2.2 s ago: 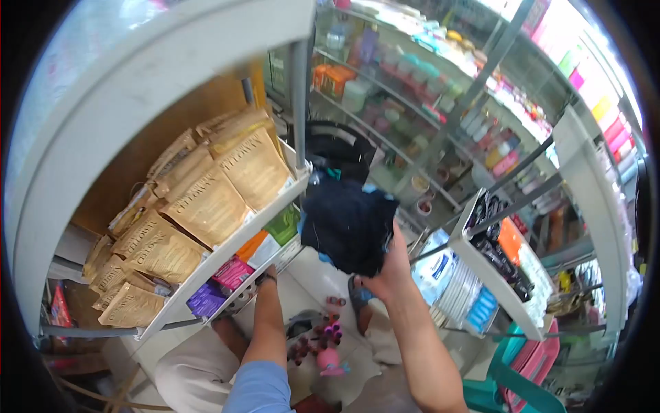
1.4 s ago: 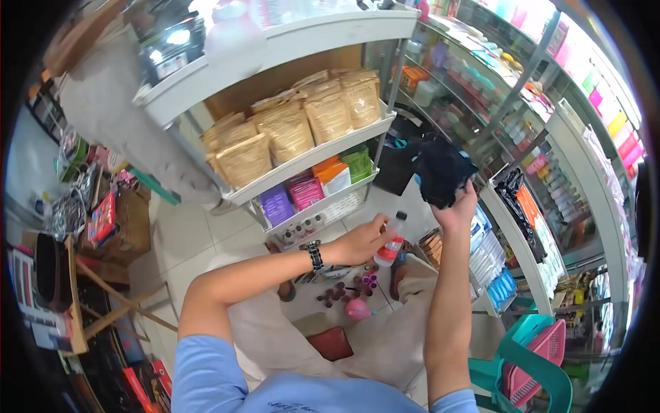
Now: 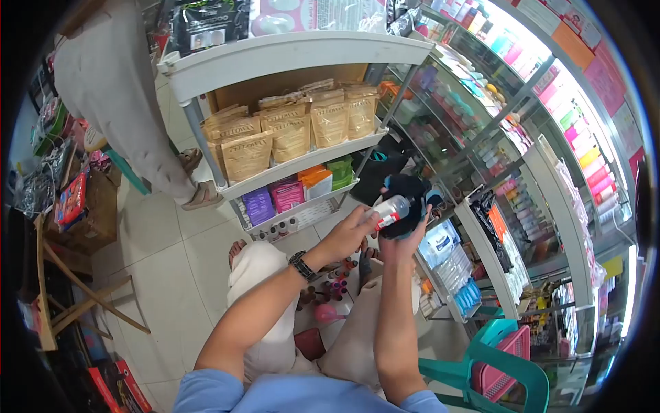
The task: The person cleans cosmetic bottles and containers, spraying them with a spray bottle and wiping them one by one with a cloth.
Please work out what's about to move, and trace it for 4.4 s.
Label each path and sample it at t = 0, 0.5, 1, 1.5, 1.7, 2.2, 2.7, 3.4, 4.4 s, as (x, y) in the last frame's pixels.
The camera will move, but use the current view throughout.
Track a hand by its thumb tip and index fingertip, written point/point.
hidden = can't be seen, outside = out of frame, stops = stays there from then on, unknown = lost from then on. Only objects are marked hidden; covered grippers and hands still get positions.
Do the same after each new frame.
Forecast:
dark navy and blue cloth: (406, 203) (406, 207) (394, 219) (378, 225) (381, 217) (375, 218) (377, 216) (371, 207) (415, 172)
clear bottle with red label and black cap: (387, 213) (376, 214) (385, 212) (368, 220) (369, 202) (360, 196) (363, 214) (353, 206) (324, 251)
left hand: (375, 217)/(375, 221) (370, 218)/(368, 211) (379, 214)/(373, 178) (365, 222)/(371, 179) (362, 211)/(364, 171) (360, 200)/(355, 167) (369, 220)/(377, 198) (350, 221)/(354, 197) (328, 256)/(331, 251)
right hand: (426, 203)/(407, 189) (410, 204)/(403, 194) (403, 205)/(385, 195) (385, 205)/(360, 212) (381, 203)/(358, 208) (375, 202)/(361, 205) (379, 202)/(366, 194) (379, 187)/(371, 187) (413, 189)/(418, 183)

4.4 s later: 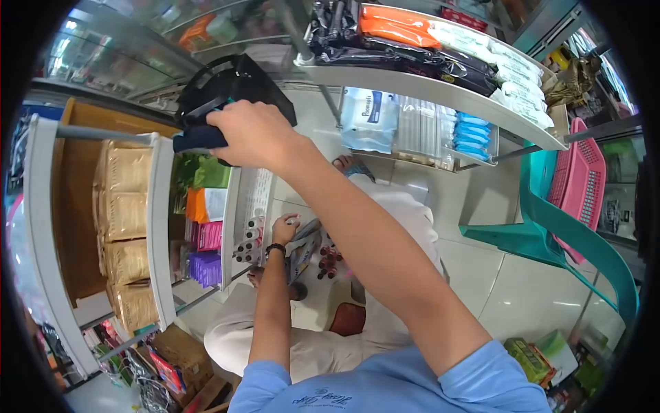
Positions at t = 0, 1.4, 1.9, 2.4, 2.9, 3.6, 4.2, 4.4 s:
dark navy and blue cloth: (201, 137) (219, 141) (195, 261) (190, 232) (175, 220) (184, 217) (211, 231) (195, 234)
clear bottle with red label and black cap: hidden (265, 205) (175, 268) (197, 257) (185, 262) (183, 262) (183, 258) (184, 265)
left hand: (300, 220)/(299, 211) (252, 224)/(247, 211) (179, 261)/(168, 248) (191, 266)/(215, 260) (193, 269)/(183, 261) (183, 281)/(178, 266) (186, 280)/(164, 277) (188, 278)/(164, 273)
right hand: (224, 151)/(226, 132) (204, 143)/(227, 142) (192, 278)/(192, 267) (173, 230)/(178, 231) (169, 233)/(176, 218) (172, 223)/(176, 204) (195, 214)/(189, 225) (182, 225)/(183, 224)

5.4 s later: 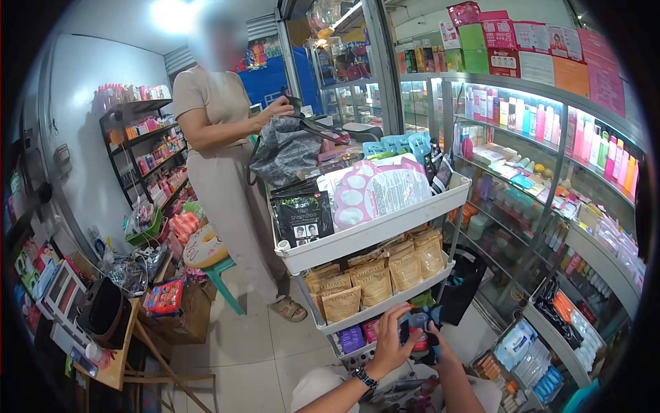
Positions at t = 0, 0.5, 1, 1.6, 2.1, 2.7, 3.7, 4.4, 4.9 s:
dark navy and blue cloth: (425, 330) (428, 324) (442, 327) (447, 325) (465, 312) (468, 305) (451, 304) (434, 340) (423, 330)
clear bottle with red label and black cap: (419, 332) (405, 321) (432, 326) (428, 330) (424, 330) (393, 377) stops
clear bottle with red label and black cap: hidden hidden hidden hidden hidden hidden (373, 349) (435, 355) (412, 344)
left hand: (420, 327)/(411, 307) (417, 327)/(407, 307) (423, 344)/(430, 325) (423, 343)/(436, 326) (423, 342)/(427, 324) (394, 379)/(395, 372) (377, 354)/(376, 350) (431, 355)/(435, 344) (405, 327)/(406, 315)
right hand: (431, 321)/(413, 322) (426, 329)/(418, 327) (450, 313)/(436, 314) (449, 316)/(438, 319) (467, 302)/(459, 305) (467, 311)/(473, 305) (458, 313)/(461, 306) (435, 317)/(431, 333) (424, 331)/(411, 334)

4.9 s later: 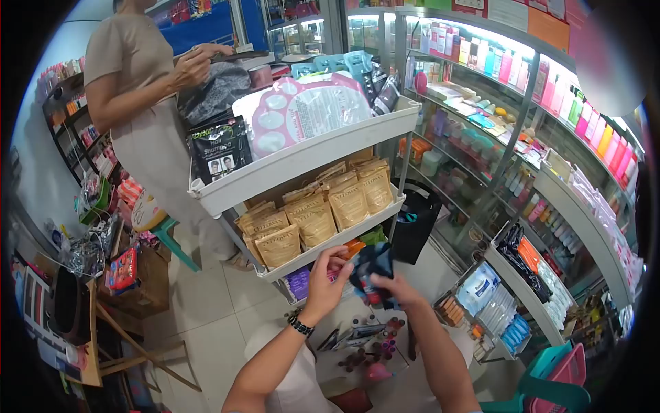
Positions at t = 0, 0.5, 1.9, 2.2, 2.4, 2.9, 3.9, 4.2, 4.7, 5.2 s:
dark navy and blue cloth: (373, 273) (396, 250) (390, 267) (387, 267) (380, 271) (392, 269) (400, 261) (386, 269) (378, 282) (399, 280)
clear bottle with red label and black cap: (363, 289) (371, 263) (369, 267) (380, 262) (368, 263) (372, 269) (346, 322) stops
left hand: (352, 270)/(352, 256) (368, 275)/(375, 278) (370, 277)/(361, 265) (374, 278)/(367, 251) (368, 280)/(360, 246) (370, 278)/(367, 249) (346, 326)/(343, 316) (349, 328)/(346, 323) (341, 298)/(340, 292) (372, 291)/(374, 281)
right hand: (374, 274)/(361, 277) (389, 246)/(385, 245) (384, 255)/(377, 254) (392, 249)/(379, 249) (376, 262)/(368, 262) (383, 265)/(381, 269) (410, 270)/(408, 259) (399, 279)/(396, 269) (396, 289)/(392, 279) (396, 273)/(387, 280)

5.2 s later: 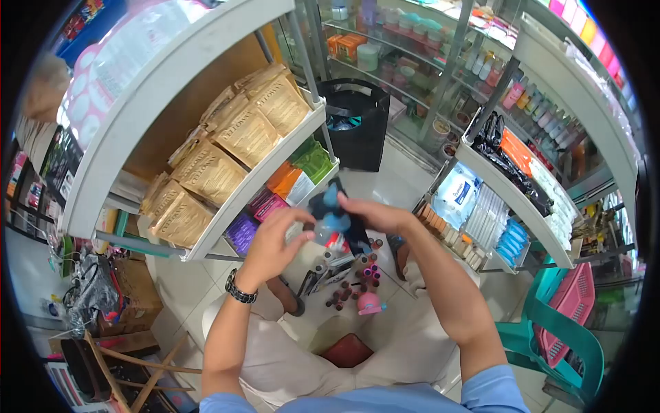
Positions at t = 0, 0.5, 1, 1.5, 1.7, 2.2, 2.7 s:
dark navy and blue cloth: (341, 215) (333, 189) (318, 188) (322, 196) (319, 206) (341, 208) (355, 205)
clear bottle with red label and black cap: (305, 272) (288, 281) stops
clear bottle with red label and black cap: (328, 236) (314, 200) (304, 200) (304, 199) (304, 197) (307, 188) (308, 190)
left hand: (310, 238)/(308, 225) (292, 193)/(300, 190) (303, 206)/(313, 209) (297, 206)/(309, 202) (299, 206)/(300, 189) (315, 192)/(305, 164) (323, 202)/(306, 168)
right hand: (331, 209)/(328, 217) (321, 179)/(318, 183) (305, 185)/(308, 178) (308, 195)/(312, 187) (310, 207)/(305, 207) (327, 201)/(322, 201) (344, 198)/(338, 201)

